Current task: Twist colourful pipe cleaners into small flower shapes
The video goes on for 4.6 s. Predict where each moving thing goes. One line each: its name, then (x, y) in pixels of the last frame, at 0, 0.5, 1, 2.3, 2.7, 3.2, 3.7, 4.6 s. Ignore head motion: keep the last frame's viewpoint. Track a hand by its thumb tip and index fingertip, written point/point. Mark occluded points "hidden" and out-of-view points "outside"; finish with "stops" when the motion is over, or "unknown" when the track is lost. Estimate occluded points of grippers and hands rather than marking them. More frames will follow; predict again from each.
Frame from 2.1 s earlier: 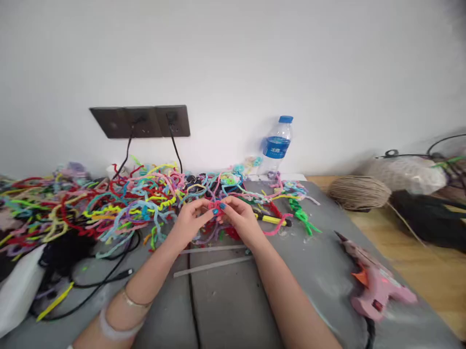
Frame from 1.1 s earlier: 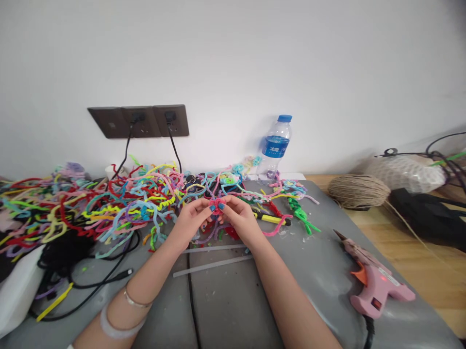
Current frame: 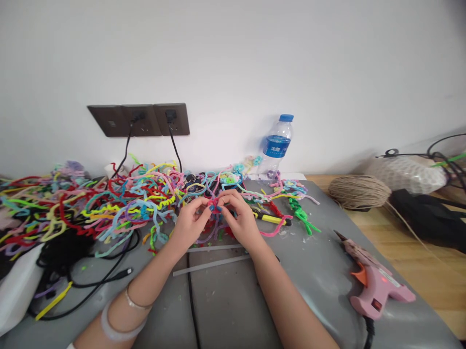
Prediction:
left hand: (215, 208)/(214, 210) (215, 209)/(217, 210) (217, 206)/(215, 207) (215, 206)/(213, 212) (217, 206)/(214, 208) (216, 211)/(210, 215) (216, 211)/(209, 215) (214, 206)/(210, 198)
right hand: (220, 207)/(217, 210) (220, 206)/(227, 200) (221, 206)/(216, 206) (221, 203)/(221, 204) (222, 201)/(222, 201) (218, 205)/(217, 204) (223, 201)/(217, 208) (220, 201)/(218, 199)

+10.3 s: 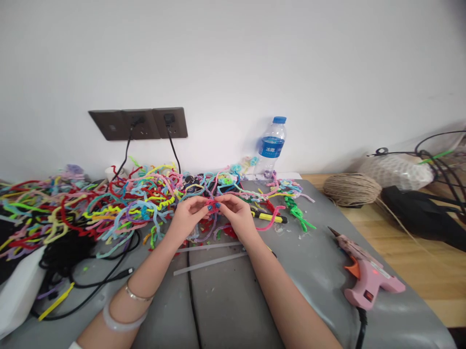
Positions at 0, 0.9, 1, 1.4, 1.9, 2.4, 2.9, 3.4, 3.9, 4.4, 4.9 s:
pink pipe cleaner flower: (213, 206) (210, 204) (209, 204) (205, 200) (229, 256) (235, 263) stops
light blue pipe cleaner: hidden hidden hidden hidden (236, 222) (236, 222) (236, 222) (236, 222) (252, 165) (236, 185) (231, 188)
long pink pipe cleaner: (272, 221) (272, 221) (272, 221) (272, 221) (272, 221) (259, 232) (267, 226) (246, 215) (242, 212) hidden hidden
left hand: (213, 207)/(211, 203) (208, 207)/(206, 207) (208, 207)/(206, 207) (207, 204)/(208, 198) (231, 250)/(233, 256) (231, 250)/(239, 249) (207, 206)/(209, 201) (207, 208)/(213, 204) (199, 201)/(203, 194) (220, 214)/(222, 219) (218, 223)/(207, 239)
right hand: (217, 203)/(215, 200) (213, 206)/(215, 208) (213, 206)/(215, 208) (228, 191)/(219, 195) (257, 233)/(250, 230) (262, 231)/(261, 235) (261, 215)/(260, 220) (248, 204)/(244, 210) (244, 183)/(243, 186) (230, 187)/(234, 191) (226, 183)/(231, 188)

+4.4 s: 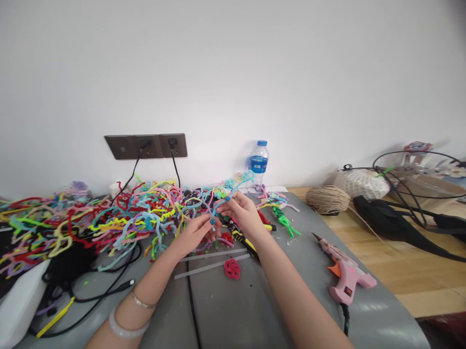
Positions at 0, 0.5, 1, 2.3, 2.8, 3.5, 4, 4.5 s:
light blue pipe cleaner: (230, 195) (226, 198) (220, 188) (208, 195) (233, 184) (244, 184) (223, 196) (240, 187)
pair of translucent glue sticks: (210, 261) (210, 261) (210, 261) (210, 261) (213, 258) (215, 226) (205, 212) (199, 208)
left hand: (217, 222)/(219, 227) (216, 231)/(206, 246) (213, 236)/(203, 251) (214, 227)/(208, 242) (218, 256)/(213, 250) (206, 235)/(202, 244) (208, 225)/(208, 227) (200, 219)/(203, 226)
right hand: (226, 197)/(229, 202) (222, 194)/(227, 199) (218, 190)/(221, 197) (221, 194)/(218, 194) (233, 187)/(232, 203) (242, 186)/(240, 198) (213, 205)/(209, 217) (228, 192)/(223, 202)

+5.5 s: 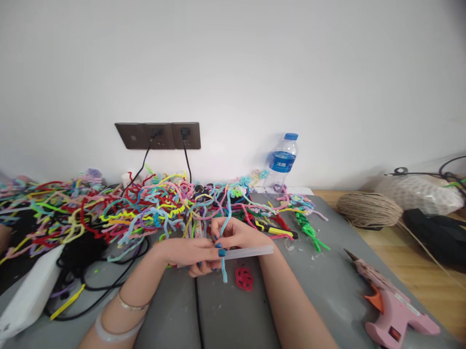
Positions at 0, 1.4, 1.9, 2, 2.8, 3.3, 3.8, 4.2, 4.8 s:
light blue pipe cleaner: (226, 223) (250, 222) (212, 227) (242, 206) (222, 236) (238, 230) (229, 257) (226, 229) (229, 267)
pair of translucent glue sticks: (233, 254) (216, 224) (223, 218) (216, 209) (233, 235) (218, 228) (241, 268) (227, 220) (240, 276)
left hand: (231, 256)/(211, 270) (214, 227)/(212, 236) (214, 231)/(219, 244) (213, 220)/(213, 229) (222, 246)/(228, 252) (218, 233)/(223, 234) (228, 276)/(233, 289) (221, 230)/(226, 226) (222, 279)/(227, 288)
right hand: (217, 247)/(219, 238) (218, 224)/(222, 229) (217, 219)/(227, 220) (219, 215)/(228, 220) (225, 221)/(235, 223) (225, 233)/(224, 239) (227, 244)/(235, 242) (232, 239)/(239, 245) (228, 250)/(228, 255)

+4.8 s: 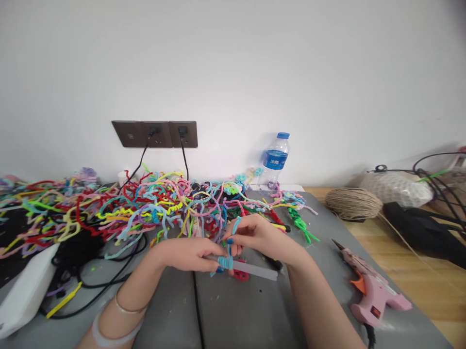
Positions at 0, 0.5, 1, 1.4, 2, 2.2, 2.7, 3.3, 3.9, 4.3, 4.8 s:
light blue pipe cleaner: (227, 258) (226, 241) (224, 231) (230, 261) (231, 261) (230, 242) (225, 222) (226, 223) (229, 231) (231, 236) (230, 232)
pair of translucent glue sticks: (237, 266) (237, 239) (229, 229) (227, 261) (246, 264) (241, 239) (233, 217) (232, 218) (236, 227) (241, 232) (237, 228)
left hand: (220, 270)/(225, 279) (228, 249)/(225, 257) (221, 236)/(229, 235) (220, 269)/(225, 277) (228, 271)/(241, 280) (229, 250)/(236, 255) (223, 226)/(230, 215) (226, 231)/(228, 234) (227, 238)/(224, 243) (231, 242)/(230, 242) (229, 240)/(227, 241)
right hand: (226, 241)/(225, 247) (224, 226)/(230, 232) (242, 235)/(242, 242) (242, 251)/(242, 256) (235, 241)/(234, 235) (236, 229)/(241, 234) (237, 230)/(237, 236) (238, 229)/(238, 230) (239, 232)/(232, 224) (230, 233)/(226, 238) (236, 226)/(235, 228)

